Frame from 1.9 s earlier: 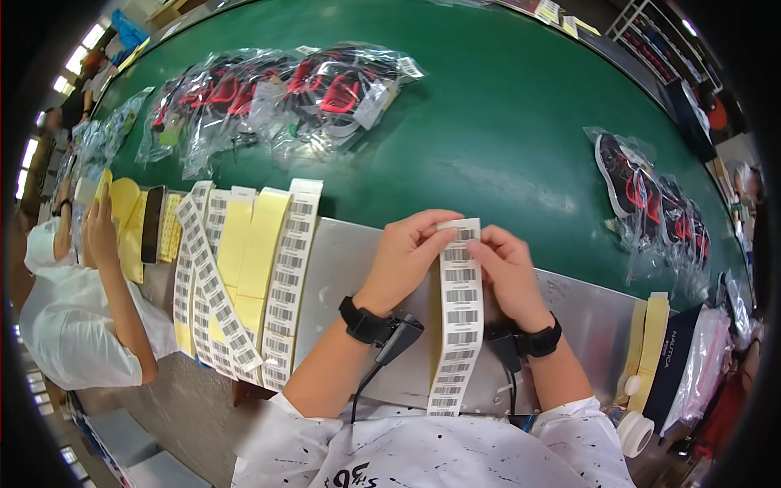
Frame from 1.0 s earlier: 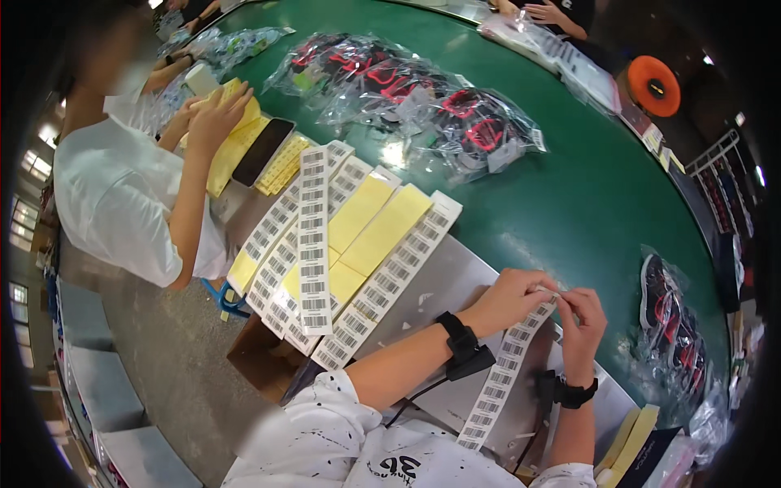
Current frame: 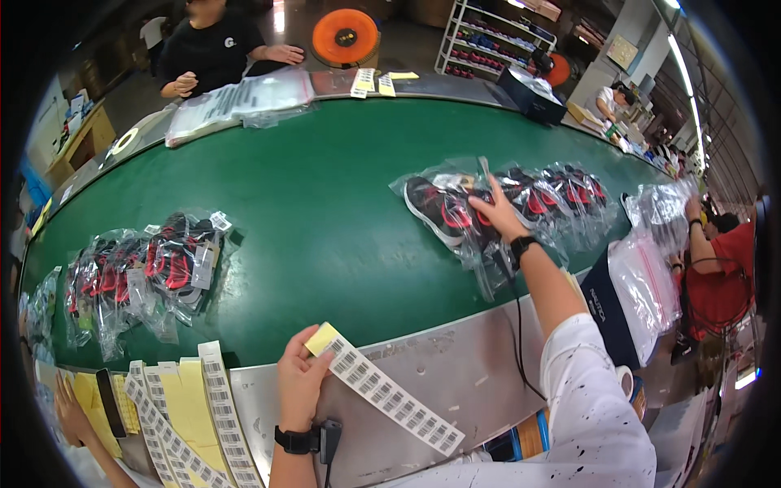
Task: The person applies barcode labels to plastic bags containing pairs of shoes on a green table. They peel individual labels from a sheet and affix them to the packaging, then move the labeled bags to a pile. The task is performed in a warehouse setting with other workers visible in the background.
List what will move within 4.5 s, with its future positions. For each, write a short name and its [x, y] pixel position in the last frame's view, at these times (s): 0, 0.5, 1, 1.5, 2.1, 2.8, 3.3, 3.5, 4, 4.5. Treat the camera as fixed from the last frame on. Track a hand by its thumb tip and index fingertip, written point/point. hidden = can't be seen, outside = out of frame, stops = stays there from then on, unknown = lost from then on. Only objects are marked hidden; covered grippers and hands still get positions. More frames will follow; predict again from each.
barcode label strip: [384, 393] [382, 392] [380, 392] [381, 395] [381, 388] [372, 396] [370, 409] [371, 402] [381, 395] [381, 395]
bagged pair of black-red shoes: [449, 217] [336, 246] [329, 248] [268, 255] stops
bagged pair of black-red shoes: [533, 201] [533, 201] [533, 201] [533, 201] [508, 188] [335, 243] [347, 247] stops
small barcode label: [483, 165] [392, 147] [388, 154] [358, 168] [313, 184] stops
small barcode label: hidden hidden hidden hidden hidden hidden [307, 361] [318, 352] [426, 183] [429, 184]
left hand: [328, 352]/[316, 328] [333, 354]/[322, 333] [335, 360]/[325, 338] [333, 361]/[324, 340] [337, 356]/[324, 332] [334, 348]/[330, 330] [330, 358]/[330, 347] [341, 363]/[328, 338] [337, 364]/[318, 337] [334, 363]/[320, 338]
right hand: [468, 200]/[485, 172] [364, 196]/[398, 164] [385, 174]/[397, 164] [367, 172]/[370, 171] [450, 178]/[450, 167] [368, 269]/[359, 255] [353, 350]/[348, 342] [349, 350]/[347, 344] [408, 209]/[420, 198] [415, 208]/[425, 195]

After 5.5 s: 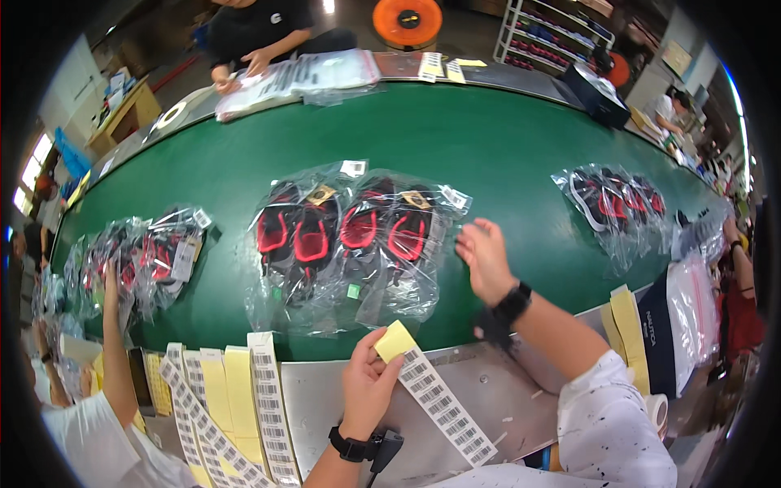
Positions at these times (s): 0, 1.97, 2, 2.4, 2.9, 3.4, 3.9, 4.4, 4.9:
barcode label strip: [437, 398] [433, 414] [432, 414] [432, 388] stops
bagged pair of black-red shoes: [598, 205] [598, 205] [598, 205] [598, 205] [598, 205] [598, 205] [356, 214] [317, 219] [317, 219]
bagged pair of black-red shoes: [641, 199] [641, 199] [641, 199] [641, 199] [641, 199] [641, 199] [641, 199] [600, 194] [530, 199]
small barcode label: hidden [362, 387] [363, 382] [386, 333] [435, 214] [427, 172] [413, 184] [396, 180] [396, 180]
left hand: [403, 358]/[389, 329] [413, 351]/[412, 337] [414, 351]/[412, 334] [396, 358]/[386, 329] [390, 361]/[382, 339] [387, 360]/[381, 348] [388, 358]/[382, 345] [391, 359]/[383, 346] [397, 358]/[392, 344]
right hand: [463, 227]/[475, 218] [431, 342]/[427, 335] [430, 341]/[426, 334] [420, 325]/[417, 323] [452, 221]/[451, 225] [428, 178]/[439, 183] [403, 186]/[410, 186] [562, 187]/[565, 184] [519, 202]/[512, 189]

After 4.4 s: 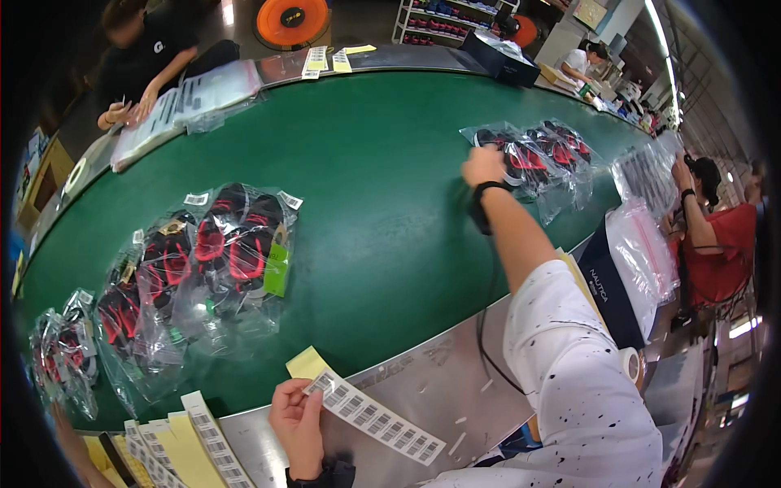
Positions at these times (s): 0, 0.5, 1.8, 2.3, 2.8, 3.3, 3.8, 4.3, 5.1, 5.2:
barcode label strip: [362, 412] [363, 412] [375, 407] [380, 397] [381, 391] [367, 408] [357, 397] [362, 418] [329, 438] [327, 434]
bagged pair of black-red shoes: [515, 161] [413, 194] [201, 273] stops
bagged pair of black-red shoes: [561, 146] [561, 146] [561, 146] [561, 146] [561, 146] [507, 159] [456, 173] [410, 187] [319, 230] [319, 230]
small barcode label: hidden hidden [384, 123] [391, 123] [361, 146] [235, 188] stops
left hand: [318, 393]/[306, 381] [322, 390]/[313, 378] [350, 383]/[330, 361] [357, 383]/[340, 363] [361, 376]/[343, 355] [345, 381]/[329, 357] [342, 379]/[337, 365] [339, 382]/[331, 365] [302, 396]/[298, 383] [302, 397]/[296, 383]
right hand: [471, 161]/[474, 158] [420, 191]/[410, 178] [380, 149]/[391, 133] [405, 139]/[405, 132] [378, 150]/[379, 149] [434, 138]/[430, 128] unknown

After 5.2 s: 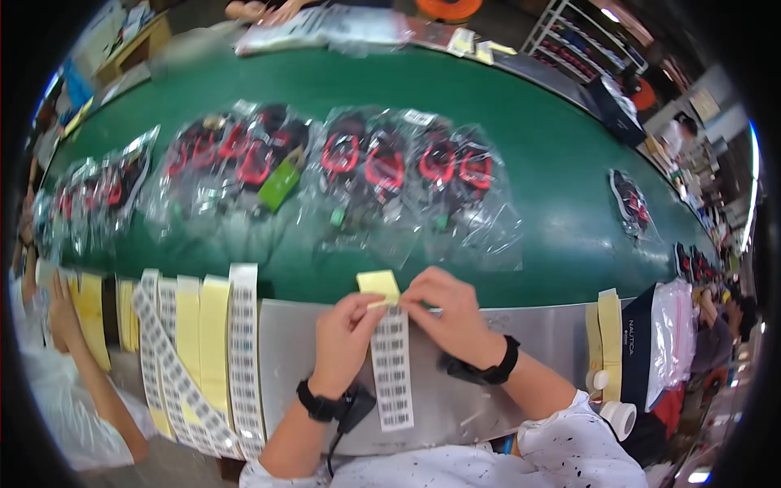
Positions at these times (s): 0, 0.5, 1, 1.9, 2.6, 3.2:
barcode label strip: [390, 354] [403, 337] [401, 334] stops
bagged pair of black-red shoes: [458, 179] [458, 179] [427, 184] [419, 187] [395, 171] [395, 171]
small barcode label: [390, 306] [447, 265] [490, 130] [484, 119] [482, 144] [451, 131]
left hand: [379, 313]/[378, 298] [393, 324]/[379, 284] [393, 322]/[378, 284] [398, 325]/[384, 288] [401, 324]/[384, 287] [396, 325]/[379, 282]
right hand: [408, 305]/[409, 299] [480, 247]/[480, 243] [474, 150]/[491, 136] [477, 142]/[483, 126] [491, 141]/[491, 141] [537, 158]/[539, 157]

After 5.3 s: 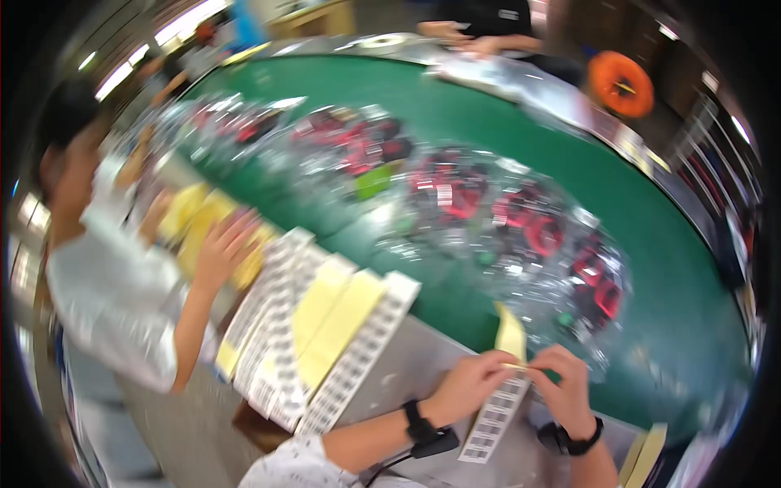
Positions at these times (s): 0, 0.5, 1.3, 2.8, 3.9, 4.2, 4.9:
barcode label strip: [503, 393] [494, 389] [476, 369] [491, 360] [491, 393] [492, 393] [523, 391]
bagged pair of black-red shoes: [592, 289] [592, 289] [543, 268] [534, 230] [468, 212] stops
small barcode label: [517, 371] [509, 375] [627, 226] [583, 233] [536, 204] stops
left hand: [502, 371]/[505, 358] [497, 375]/[499, 341] [474, 364]/[475, 339] [493, 362]/[496, 341] [508, 367]/[509, 363] [508, 365]/[509, 360] [533, 359]/[532, 360]
right hand: [528, 373]/[532, 366] [562, 359]/[564, 360] [606, 248]/[621, 238] [577, 242]/[575, 230] [525, 375]/[521, 375] [527, 374]/[526, 366] [542, 387]/[545, 371]

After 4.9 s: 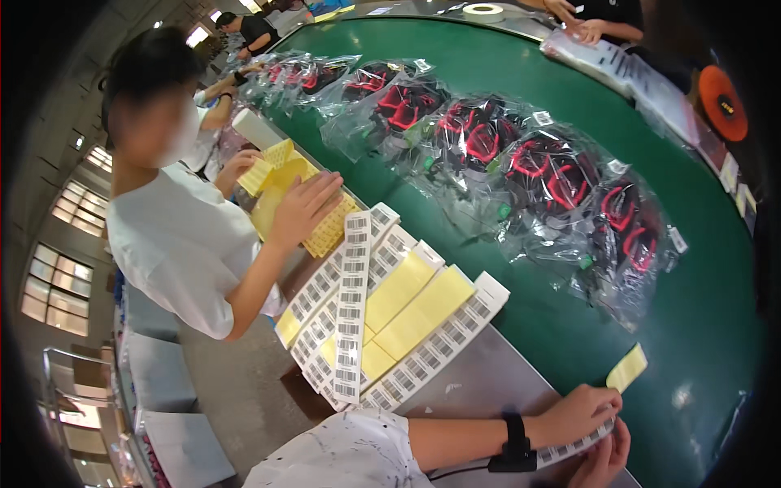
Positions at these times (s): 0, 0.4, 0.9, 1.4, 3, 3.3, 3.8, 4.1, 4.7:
barcode label strip: [592, 436] [593, 436] [586, 425] [577, 426] [583, 441] [575, 442] [572, 426] [570, 418] [579, 399]
small barcode label: hidden hidden [606, 411] [595, 414] [604, 426] [598, 421] [586, 412] [581, 405] [693, 392]
left hand: [614, 410]/[613, 409] [604, 421]/[607, 416] [603, 414]/[610, 404] [590, 415]/[594, 408] [605, 416]/[606, 413] [598, 418]/[600, 412] [577, 402]/[583, 393] [572, 397]/[578, 387] [566, 407]/[586, 374]
right hand: [609, 436]/[616, 419] [599, 438]/[610, 422] [614, 420]/[617, 412] [605, 420]/[606, 415] [615, 432]/[619, 421] [605, 440]/[611, 430] [589, 437]/[595, 429] [587, 427]/[593, 420] [686, 420]/[699, 414]

